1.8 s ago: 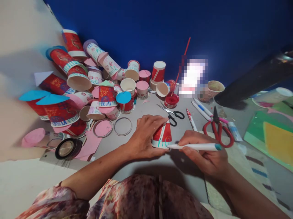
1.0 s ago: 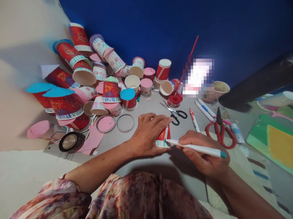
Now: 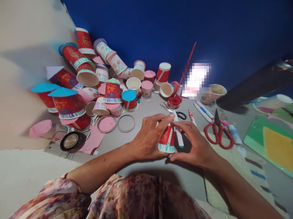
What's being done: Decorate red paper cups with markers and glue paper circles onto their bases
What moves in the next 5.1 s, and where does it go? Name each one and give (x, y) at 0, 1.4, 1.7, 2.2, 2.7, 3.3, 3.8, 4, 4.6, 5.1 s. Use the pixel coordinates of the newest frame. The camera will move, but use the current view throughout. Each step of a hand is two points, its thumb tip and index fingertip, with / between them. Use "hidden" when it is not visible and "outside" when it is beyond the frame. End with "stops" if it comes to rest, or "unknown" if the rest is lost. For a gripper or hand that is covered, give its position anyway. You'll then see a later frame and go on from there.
red paper cup with teal-striped rim: (167, 139) (167, 122) (166, 122) (164, 123) (162, 126) (163, 127) (164, 128) (164, 127) (165, 129) (165, 126)
white marker with teal end: (178, 131) (210, 140) (213, 136) (214, 141) (196, 153) (188, 154) (190, 156) (187, 155) (185, 155) (199, 151)
left hand: (177, 156)/(173, 114) (160, 136)/(166, 108) (159, 135)/(165, 109) (166, 138)/(165, 109) (163, 138)/(165, 111) (161, 138)/(167, 113) (160, 138)/(167, 114) (159, 139)/(168, 114) (162, 142)/(170, 117) (164, 138)/(168, 114)
right hand: (168, 158)/(171, 122) (197, 139)/(191, 135) (203, 134)/(197, 132) (195, 138)/(196, 137) (182, 145)/(177, 146) (174, 146)/(171, 147) (175, 146)/(171, 148) (174, 146)/(170, 148) (173, 147)/(169, 148) (182, 143)/(184, 153)

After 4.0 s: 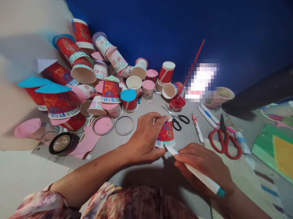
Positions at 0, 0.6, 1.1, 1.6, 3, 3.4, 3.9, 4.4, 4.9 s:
red paper cup with teal-striped rim: (166, 133) (167, 135) (167, 131) (169, 132) (171, 133) (171, 133) (171, 133) (172, 132) (175, 131)
white marker with teal end: (195, 170) (191, 169) (207, 165) (201, 166) (211, 167) (212, 164) (217, 163) (223, 166) (229, 151)
right hand: (178, 157)/(174, 159) (176, 158)/(172, 158) (188, 153)/(188, 164) (184, 155)/(184, 162) (191, 151)/(192, 164) (194, 153)/(189, 160) (196, 149)/(193, 159) (198, 149)/(194, 160) (208, 142)/(201, 133)

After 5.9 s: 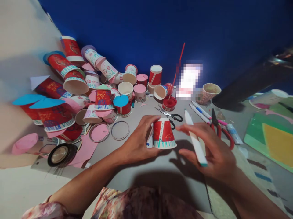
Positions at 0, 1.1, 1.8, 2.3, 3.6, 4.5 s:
red paper cup with teal-striped rim: (163, 134) (162, 134) (164, 133) (165, 133) (166, 130) (167, 128)
white marker with teal end: (195, 139) (196, 159) (207, 160) (211, 157) (220, 154) (225, 144)
left hand: (165, 149)/(165, 118) (166, 150)/(164, 121) (163, 148)/(162, 120) (162, 149)/(162, 120) (162, 146)/(160, 117) (163, 145)/(157, 116)
right hand: (181, 148)/(182, 125) (181, 153)/(178, 159) (188, 150)/(184, 159) (190, 148)/(186, 156) (203, 144)/(196, 149) (205, 137)/(198, 131)

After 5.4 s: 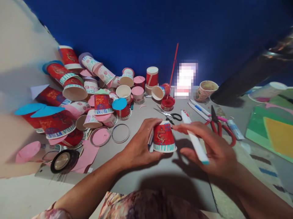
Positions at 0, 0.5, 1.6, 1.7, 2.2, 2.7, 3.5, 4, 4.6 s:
white marker with teal end: (195, 137) (197, 162) (203, 157) (202, 157) (206, 155) (205, 155) (209, 151) (221, 148) (215, 150)
left hand: (167, 152)/(166, 122) (165, 151)/(164, 122) (168, 151)/(163, 122) (168, 150)/(163, 122) (168, 152)/(163, 122) (167, 151)/(162, 122) (165, 151)/(162, 121) (167, 152)/(163, 122) (162, 148)/(159, 120)
right hand: (181, 148)/(178, 128) (180, 156)/(173, 157) (187, 150)/(180, 154) (186, 150)/(180, 154) (192, 147)/(183, 152) (190, 147)/(182, 152) (192, 145)/(187, 148) (201, 140)/(195, 145) (198, 145)/(190, 147)

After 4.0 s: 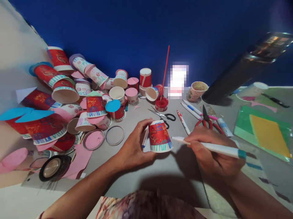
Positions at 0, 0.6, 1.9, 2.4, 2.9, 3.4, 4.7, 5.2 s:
red paper cup with teal-striped rim: (160, 136) (158, 133) (157, 136) (151, 129) (153, 132) (160, 139) (140, 130) (118, 129)
white marker with teal end: (209, 147) (203, 149) (176, 123) (169, 122) stops
left hand: (160, 153)/(156, 123) (155, 149)/(152, 121) (157, 148)/(153, 122) (149, 133)/(141, 113) (154, 138)/(145, 116) (159, 149)/(158, 126) (137, 145)/(128, 113) (120, 145)/(105, 116)
right hand: (191, 140)/(185, 145) (188, 145)/(181, 148) (181, 130)/(171, 116) (176, 124)/(170, 119) (183, 116)/(189, 117) (180, 122)/(183, 115) (168, 134)/(168, 136) (148, 142)/(145, 140)

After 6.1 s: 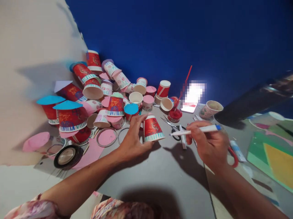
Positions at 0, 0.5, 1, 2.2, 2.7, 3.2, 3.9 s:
red paper cup with teal-striped rim: (153, 129) (153, 133) (154, 132) (157, 132) stops
white marker with blue end: (196, 130) (185, 143) (189, 140) (192, 137) (194, 137) (197, 135) (201, 133)
left hand: (154, 139)/(151, 115) (157, 146)/(154, 121) (157, 145)/(153, 120) (158, 145)/(152, 121) (158, 146)/(152, 123) (157, 147)/(151, 123) (156, 147)/(150, 123)
right hand: (191, 127)/(187, 132) (177, 145)/(175, 145) (181, 141)/(180, 143) (183, 136)/(183, 141) (185, 136)/(184, 141) (187, 134)/(187, 141) (190, 131)/(190, 138)

